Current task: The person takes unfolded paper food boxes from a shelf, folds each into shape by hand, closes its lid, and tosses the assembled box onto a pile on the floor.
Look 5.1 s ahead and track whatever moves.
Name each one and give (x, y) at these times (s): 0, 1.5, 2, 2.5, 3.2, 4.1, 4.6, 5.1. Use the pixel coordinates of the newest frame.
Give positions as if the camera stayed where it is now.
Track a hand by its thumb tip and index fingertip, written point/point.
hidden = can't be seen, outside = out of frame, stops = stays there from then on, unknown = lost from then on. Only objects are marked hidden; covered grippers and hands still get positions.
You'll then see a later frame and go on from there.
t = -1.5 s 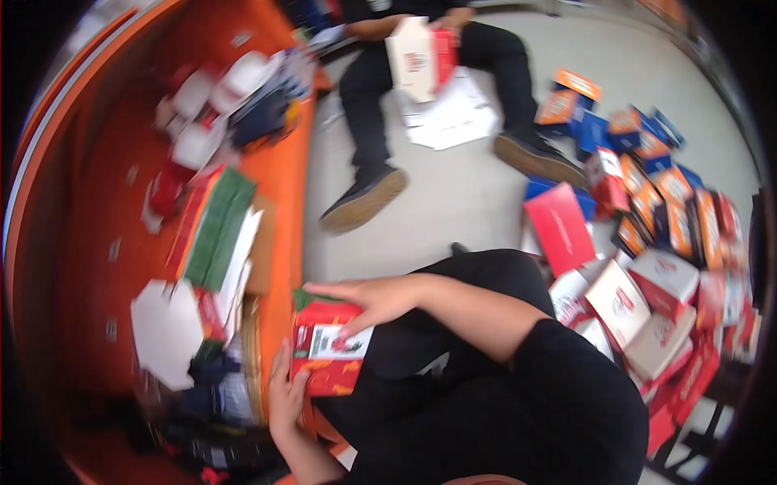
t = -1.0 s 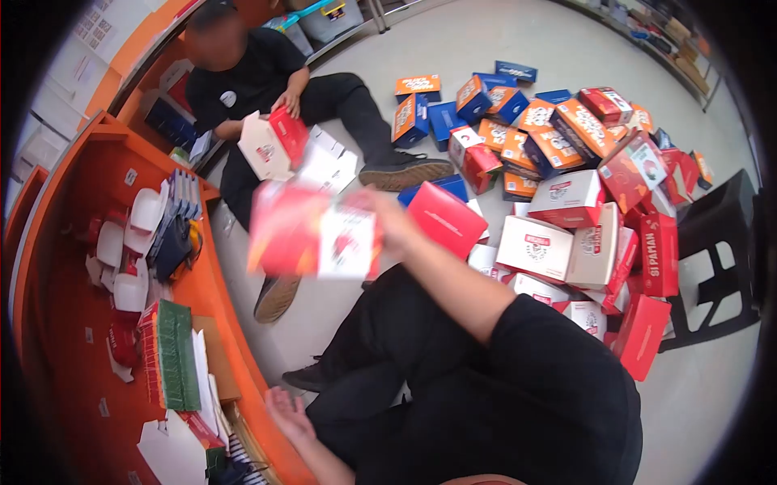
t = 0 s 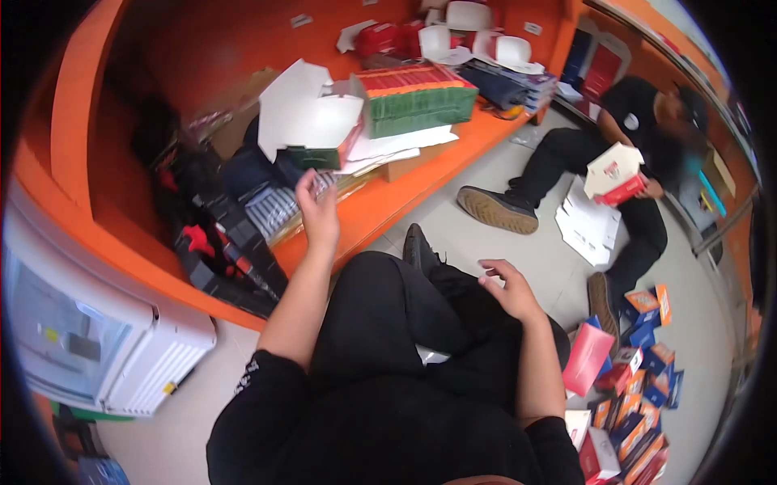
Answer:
red and green paper food box: (311, 121) (450, 261) (556, 201) (510, 262) (461, 277) (433, 262) (443, 265) (384, 287)
red and green paper food box: hidden (446, 274) (415, 215) (309, 136) stops
left hand: (332, 186)/(312, 173) (396, 211)/(391, 211) (350, 178)/(345, 170) (368, 198)/(331, 168) (384, 237)/(411, 204) (383, 191)/(392, 191) (395, 201)/(406, 193) (352, 231)/(353, 219)
right hand: (482, 281)/(483, 266) (528, 233)/(539, 223) (632, 251)/(634, 250) (590, 255)/(594, 252) (531, 202)/(533, 197) (546, 260)/(508, 204) (491, 217)/(477, 219) (437, 243)/(436, 225)

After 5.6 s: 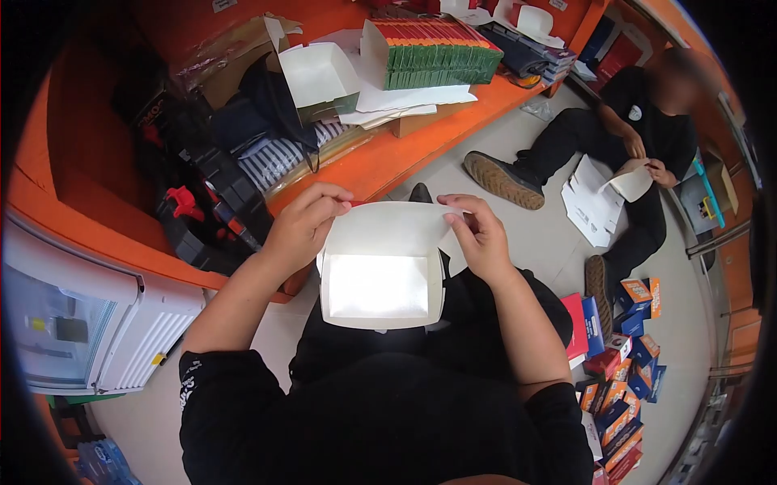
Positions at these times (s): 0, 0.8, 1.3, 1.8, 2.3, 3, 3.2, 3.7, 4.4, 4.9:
red and green paper food box: (382, 267) (379, 269) (386, 284) (391, 263) (395, 269) (379, 262) (378, 260) (363, 263) (388, 263) (386, 263)
left hand: (339, 213)/(344, 209) (347, 231)/(350, 210) (377, 250)/(374, 241) (327, 227)/(340, 204) (353, 288)/(343, 257) (335, 266)/(330, 232) (331, 261)/(329, 224) (318, 257)/(312, 220) (346, 275)/(337, 234) (343, 284)/(335, 234)
right hand: (450, 217)/(448, 210) (424, 224)/(424, 222) (406, 256)/(406, 244) (466, 233)/(456, 213) (447, 293)/(443, 258) (423, 274)/(432, 235) (425, 275)/(431, 234) (403, 313)/(426, 240) (443, 291)/(445, 237) (419, 300)/(442, 249)

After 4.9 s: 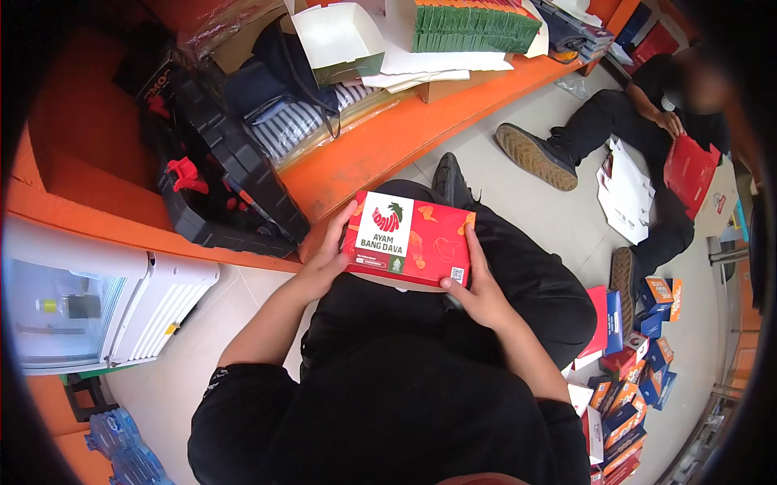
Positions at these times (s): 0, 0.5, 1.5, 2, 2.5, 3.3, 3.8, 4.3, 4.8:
red and green paper food box: (409, 240) (415, 227) (430, 230) (432, 229) (416, 215) (514, 247) (627, 327) (626, 473) (625, 456)
red and green paper food box: (339, 40) (339, 40) (339, 40) (339, 40) (339, 40) (339, 40) (339, 40) (339, 40) (331, 26)
left hand: (360, 262)/(353, 205) (382, 234)/(371, 190) (400, 224)/(392, 195) (393, 215)/(386, 198) (361, 203)/(362, 191) (445, 161)/(461, 141) (593, 284)/(588, 278) (502, 201)/(511, 172) (361, 44)/(287, 30)
right hand: (442, 282)/(470, 227) (434, 284)/(457, 224) (413, 255)/(408, 201) (406, 258)/(402, 210) (439, 278)/(436, 221) (506, 283)/(549, 224) (603, 347)/(638, 323) (645, 424)/(645, 418) (538, 228)/(539, 214)

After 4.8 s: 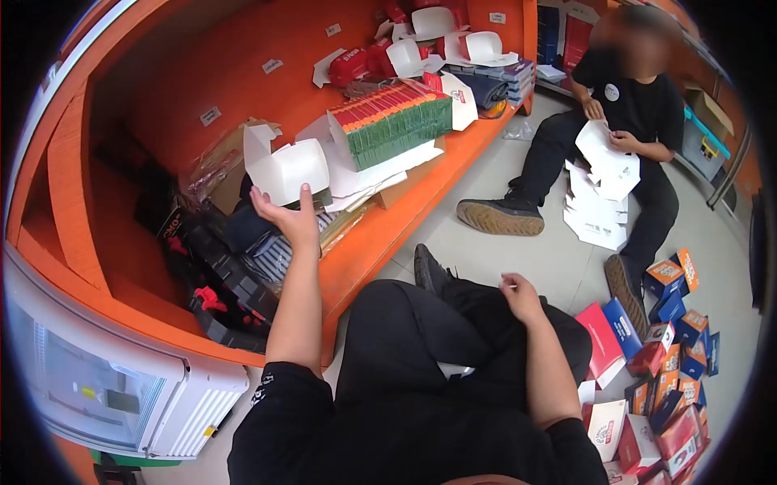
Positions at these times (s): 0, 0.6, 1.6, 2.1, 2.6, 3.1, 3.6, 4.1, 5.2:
red and green paper food box: (289, 170) (291, 149) (450, 303) (417, 309) (390, 327) (382, 335) (381, 345) (387, 351) (389, 328)
left hand: (305, 187)/(254, 189) (244, 192)/(242, 186) (345, 264)/(390, 248) (371, 274)/(375, 270) (331, 301)/(325, 278) (319, 303)/(322, 292) (325, 319)/(326, 318) (329, 321)/(332, 313) (330, 344)/(339, 325)
right hand: (498, 281)/(497, 268) (488, 292)/(487, 284) (480, 279)/(476, 278) (438, 295)/(432, 288) (408, 297)/(404, 283) (401, 284)/(395, 274) (398, 297)/(397, 294) (401, 307)/(403, 300) (440, 332)/(416, 319)

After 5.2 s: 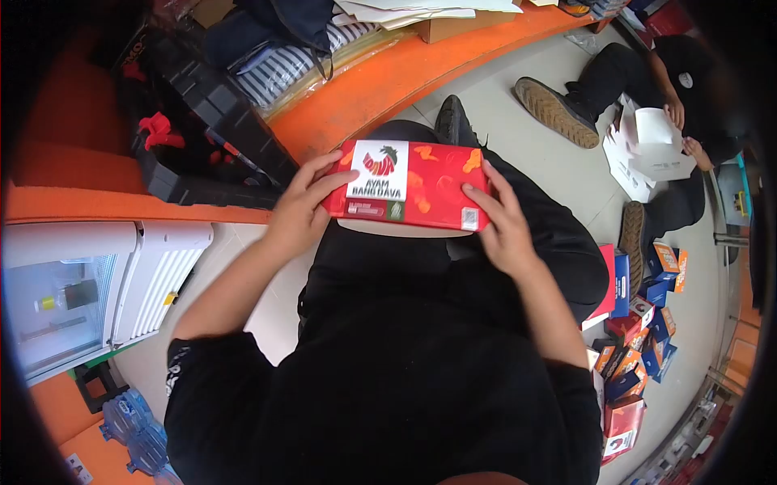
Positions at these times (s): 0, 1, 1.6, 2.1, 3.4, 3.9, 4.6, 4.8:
red and green paper food box: (409, 187) (401, 191) (406, 192) (411, 167) (506, 90) (673, 263) (624, 350) (624, 350)
left hand: (332, 198)/(354, 173) (343, 196)/(341, 150) (353, 217)/(342, 154) (371, 180)/(347, 130) (516, 157)/(482, 103) (498, 249)/(512, 239) (498, 179)/(502, 173) (483, 78)/(481, 68)
right hand: (486, 216)/(468, 190) (455, 225)/(475, 165) (442, 238)/(469, 171) (442, 220)/(497, 158) (554, 166)/(585, 132) (669, 315)/(660, 310) (625, 256)/(628, 248) (573, 168)/(575, 153)

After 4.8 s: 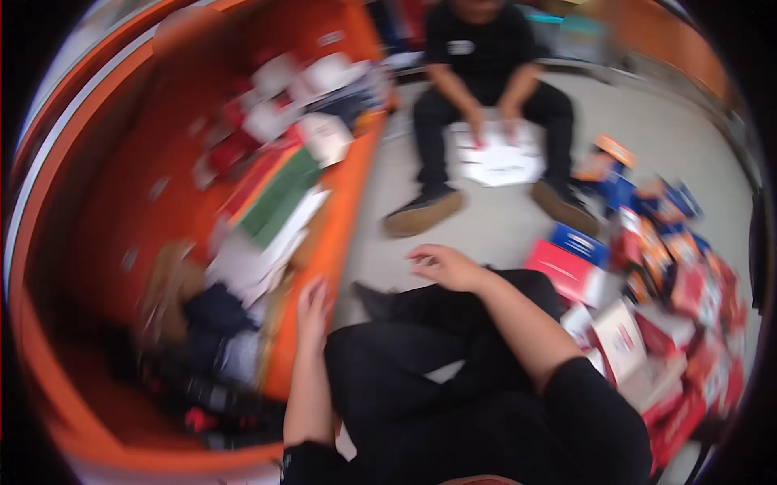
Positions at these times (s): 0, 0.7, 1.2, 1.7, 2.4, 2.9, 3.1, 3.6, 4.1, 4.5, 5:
red and green paper food box: hidden (233, 232) (227, 235) (227, 231) (230, 234) (230, 235) (228, 233) (231, 241) (301, 244) (393, 293) (385, 299)
left hand: (321, 287)/(320, 277) (247, 239)/(240, 237) (245, 239)/(243, 236) (247, 233)/(248, 227) (250, 237)/(249, 239) (249, 239)/(252, 242) (243, 237)/(243, 241) (231, 244)/(234, 248) (343, 306)/(346, 298) (352, 341)/(360, 331) (351, 328)/(334, 309)
right hand: (412, 272)/(411, 257) (423, 293)/(424, 281) (425, 296)/(427, 285) (424, 296)/(426, 286) (424, 295)/(427, 285) (424, 295)/(427, 285) (424, 295)/(427, 286) (423, 298)/(425, 287) (410, 262)/(408, 273) (421, 266)/(414, 263) (424, 264)/(413, 268)

